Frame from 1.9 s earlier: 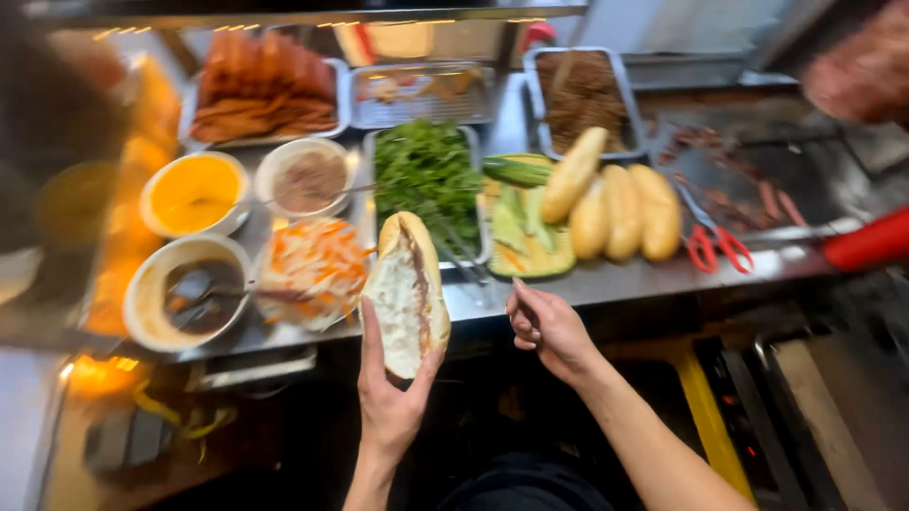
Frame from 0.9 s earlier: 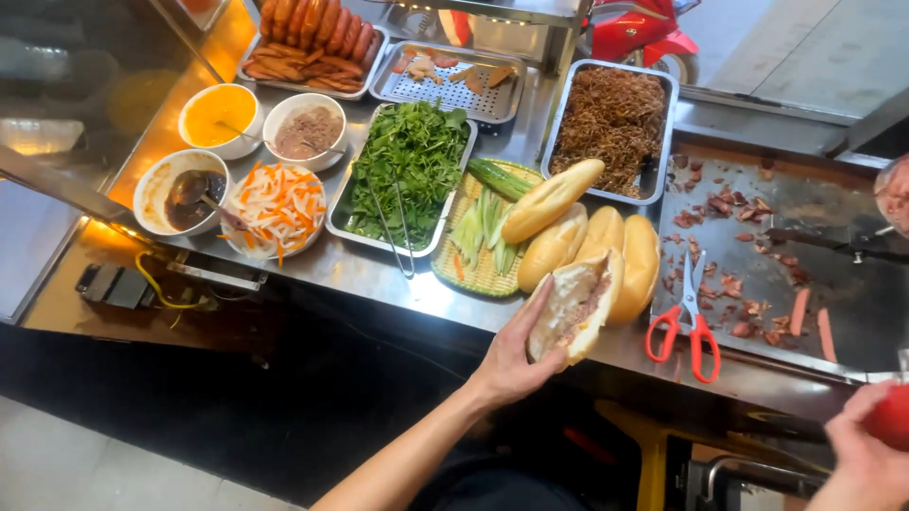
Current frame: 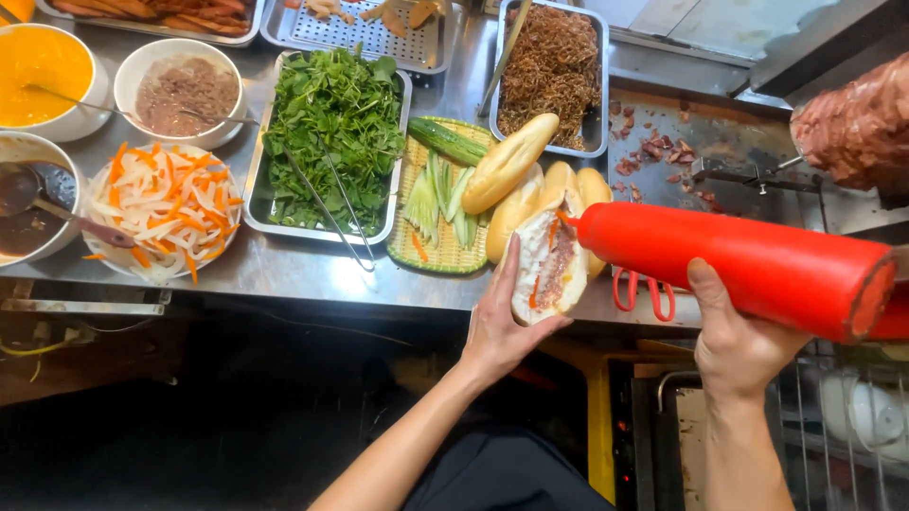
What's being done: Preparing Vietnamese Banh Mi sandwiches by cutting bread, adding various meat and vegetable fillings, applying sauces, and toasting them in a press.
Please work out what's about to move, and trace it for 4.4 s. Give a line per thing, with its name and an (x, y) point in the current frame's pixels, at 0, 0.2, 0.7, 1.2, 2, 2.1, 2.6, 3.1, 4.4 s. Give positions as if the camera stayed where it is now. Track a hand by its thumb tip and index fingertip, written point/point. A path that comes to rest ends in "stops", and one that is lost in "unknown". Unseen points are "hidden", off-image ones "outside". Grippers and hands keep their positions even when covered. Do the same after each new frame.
split baguette sandwich: (548, 264) (544, 251) (630, 276) (607, 238) (241, 240) (228, 235) (270, 206) (288, 162) (283, 171)
red squeeze bottle: (731, 265) (730, 308) (777, 309) (843, 315) hidden hidden hidden hidden hidden
metal tongs: (334, 206) (334, 206) (334, 206) (334, 206) (333, 189) (349, 191) (420, 173) (391, 168) (374, 198)
left hand: (566, 322)/(512, 236) (561, 309)/(503, 227) (640, 337)/(588, 246) (618, 283)/(559, 217) (297, 287)/(184, 247) (274, 283)/(169, 243) (284, 246)/(222, 189) (315, 212)/(245, 150) (326, 220)/(235, 171)
right hand: (700, 265)/(785, 247) (701, 311)/(760, 283) (897, 317)/(825, 305) (865, 321)/(784, 304) (343, 236)/(360, 205) (367, 228)/(378, 203) (432, 206)/(435, 182) (418, 214)/(418, 173) (396, 241)/(399, 205)

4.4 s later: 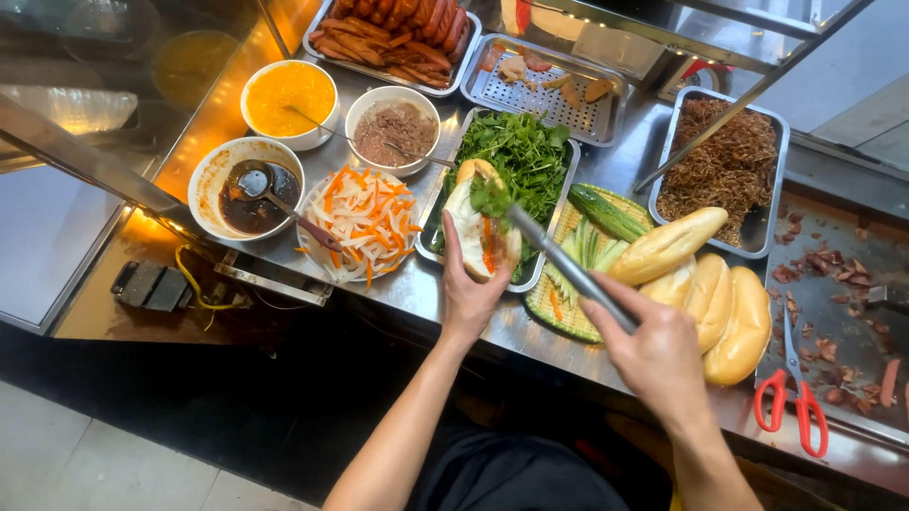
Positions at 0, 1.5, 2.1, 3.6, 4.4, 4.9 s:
split baguette sandwich: (481, 220) (510, 239) (514, 215) (780, 283) (838, 278) (840, 261)
metal tongs: (571, 267) (612, 264) (626, 280) outside outside outside
bunch of green herbs: (490, 197) (514, 238) (518, 216) (784, 291) (846, 286) (848, 279)
cucumber strip: hidden hidden hidden (785, 283) (842, 280) (840, 278)
left hand: (507, 270)/(441, 211) (519, 290)/(472, 221) (521, 264)/(479, 194) (790, 341)/(728, 259) (843, 328)/(802, 245) (851, 318)/(794, 232)
right hand: (583, 311)/(588, 277) (618, 303)/(628, 282) (636, 315)/(646, 291) (888, 354)/(906, 354) (903, 364)/outside (897, 378)/outside

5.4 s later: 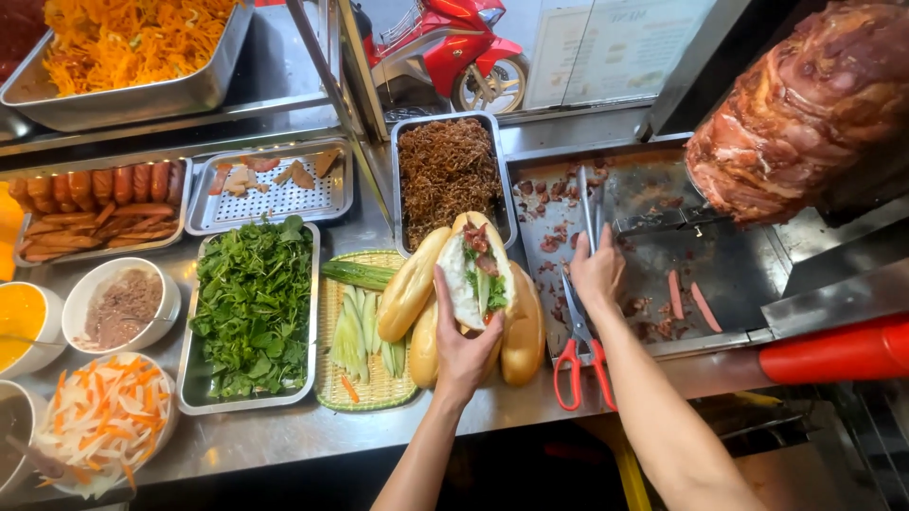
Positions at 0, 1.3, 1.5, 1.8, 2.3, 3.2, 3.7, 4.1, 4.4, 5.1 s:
split baguette sandwich: (474, 273) (495, 249) (483, 250) (471, 261) (479, 281) (507, 287) (509, 279) (502, 287) (508, 285) (542, 279)
metal tongs: (589, 213) (535, 283) (536, 299) (602, 299) (598, 345) (669, 338) (605, 353) (583, 352) (668, 314) (643, 326)
bunch of green herbs: (487, 284) (501, 270) hidden hidden hidden hidden hidden hidden hidden hidden
bunch of roasted meat pieces: (479, 248) (496, 219) (487, 226) (472, 238) (484, 257) (513, 263) (512, 256) (509, 260) (514, 261) (547, 252)
left hand: (503, 316)/(431, 266) (523, 294)/(452, 239) (512, 293)/(441, 242) (493, 306)/(423, 252) (499, 325)/(434, 270) (524, 334)/(467, 271) (532, 330)/(464, 264) (522, 337)/(456, 270) (524, 336)/(461, 270) (566, 332)/(493, 266)
right hand: (579, 235)/(599, 226) (549, 326)/(553, 289) (550, 350)/(567, 306) (599, 346)/(618, 308) (609, 374)/(613, 348) (694, 371)/(687, 333) (637, 399)/(629, 345) (610, 396)/(605, 343) (675, 336)/(684, 309) (674, 376)/(672, 322)

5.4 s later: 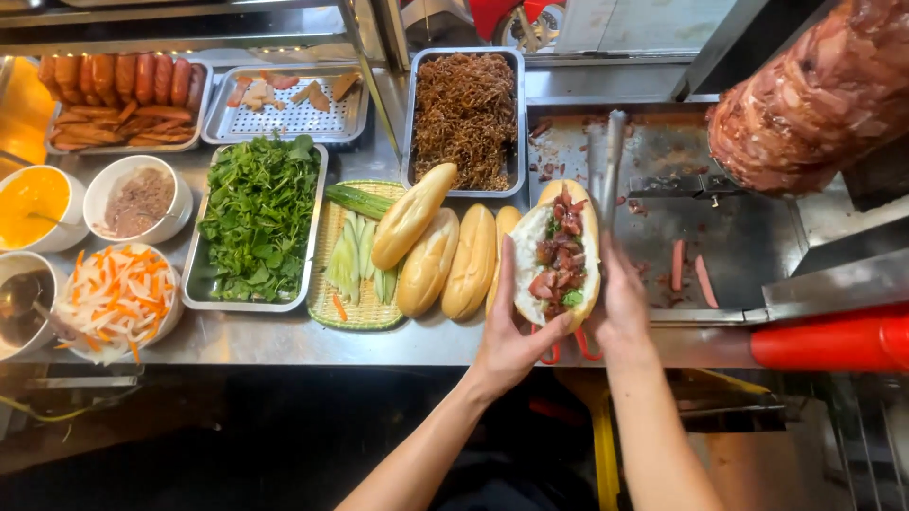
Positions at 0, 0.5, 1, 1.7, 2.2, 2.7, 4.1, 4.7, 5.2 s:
split baguette sandwich: (557, 257) (500, 278) (489, 246) (431, 244) (157, 281) outside outside outside outside
metal tongs: (611, 177) (547, 215) (606, 236) (453, 263) (215, 256) outside outside outside outside
bunch of roasted meat pieces: (565, 224) (505, 244) (485, 217) (415, 216) (130, 256) outside outside hidden hidden
left hand: (575, 318)/(503, 237) (478, 260)/(489, 246) (448, 230)/(480, 222) (384, 260)/(383, 224) (97, 312)/(148, 257) outside outside outside outside
right hand: (607, 235)/(603, 222) (554, 257)/(558, 245) (608, 272)/(617, 244) (477, 309)/(482, 267) (250, 302)/(252, 256) outside outside outside outside

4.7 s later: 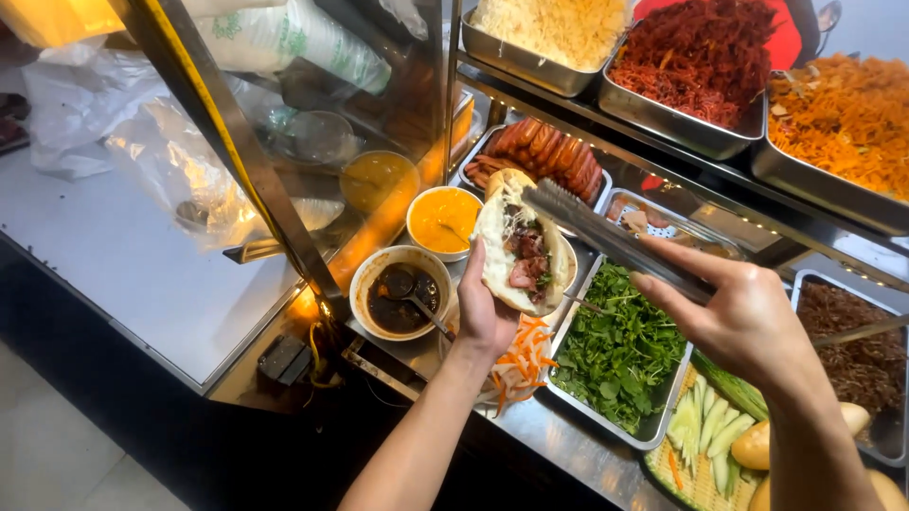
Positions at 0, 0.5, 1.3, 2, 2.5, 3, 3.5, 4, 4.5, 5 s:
split baguette sandwich: (521, 246) (511, 240) (515, 228) (513, 226) (506, 228) (488, 258) (467, 285) (408, 315) (422, 313) (461, 305)
metal tongs: (619, 244) (672, 176) (681, 34) (691, 43) (632, 270) (599, 315) (563, 327) (541, 350) (587, 357) (539, 350)
pinch of pale meat floss: (521, 217) (519, 240) (522, 227) (519, 226) (511, 236) (494, 271) (474, 298) (407, 309) (423, 304) hidden
bunch of pickled carrot and daikon: hidden hidden hidden hidden hidden hidden hidden hidden (496, 292) (457, 310)
left hand: (476, 240)/(510, 219) (471, 232)/(506, 215) (506, 267)/(506, 215) (501, 254)/(506, 226) (499, 266)/(498, 224) (504, 295)/(474, 240) (472, 331)/(441, 259) (410, 356)/(406, 309) (422, 350)/(422, 301) (456, 350)/(456, 303)
right hand: (639, 289)/(640, 239) (695, 233)/(706, 179) (689, 70)/(695, 38) (699, 84)/(707, 48) (660, 326)/(652, 271) (625, 360)/(619, 309) (589, 378)/(591, 324) (572, 381)/(568, 336) (629, 406)/(620, 356) (576, 394)/(570, 342)

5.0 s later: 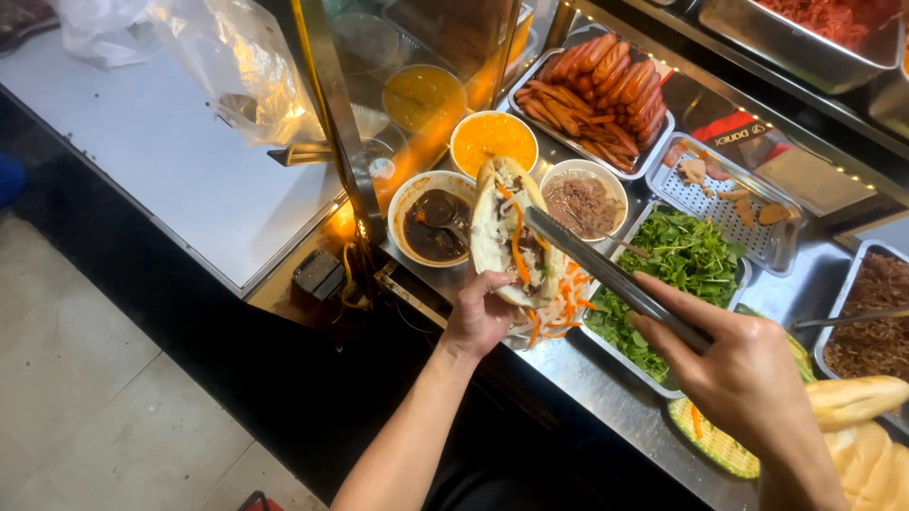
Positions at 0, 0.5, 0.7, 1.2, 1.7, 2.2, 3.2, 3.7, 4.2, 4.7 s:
split baguette sandwich: (516, 233) (511, 230) (529, 244) (512, 245) (521, 235) (503, 232) (383, 300) (393, 293) (425, 224) (436, 237)
metal tongs: (616, 278) (618, 290) (618, 255) (619, 283) (565, 275) (679, 303) (586, 352) stops
sauce ladle with brown handle: (457, 231) (457, 231) (457, 231) (457, 231) (457, 231) (463, 235) (474, 242) (489, 222) (526, 221) (519, 202)
bunch of pickled carrot and daikon: (517, 234) (515, 248) (533, 265) (516, 263) (524, 252) (506, 247) (387, 310) (396, 304) (425, 230) (437, 236)
left hand: (508, 277)/(508, 232) (506, 275)/(507, 231) (520, 293)/(516, 230) (507, 298)/(507, 237) (538, 295)/(474, 212) (502, 280)/(495, 221) (382, 362)/(356, 286) (383, 355)/(367, 281) (415, 268)/(393, 199) (416, 284)/(419, 209)
right hand: (639, 331)/(638, 278) (644, 339)/(639, 289) (633, 307)/(637, 259) (640, 334)/(641, 286) (566, 331)/(582, 287) (667, 352)/(697, 320) (511, 253)/(510, 239) (554, 220)/(551, 214) (653, 225)/(644, 216) (667, 237)/(658, 215)

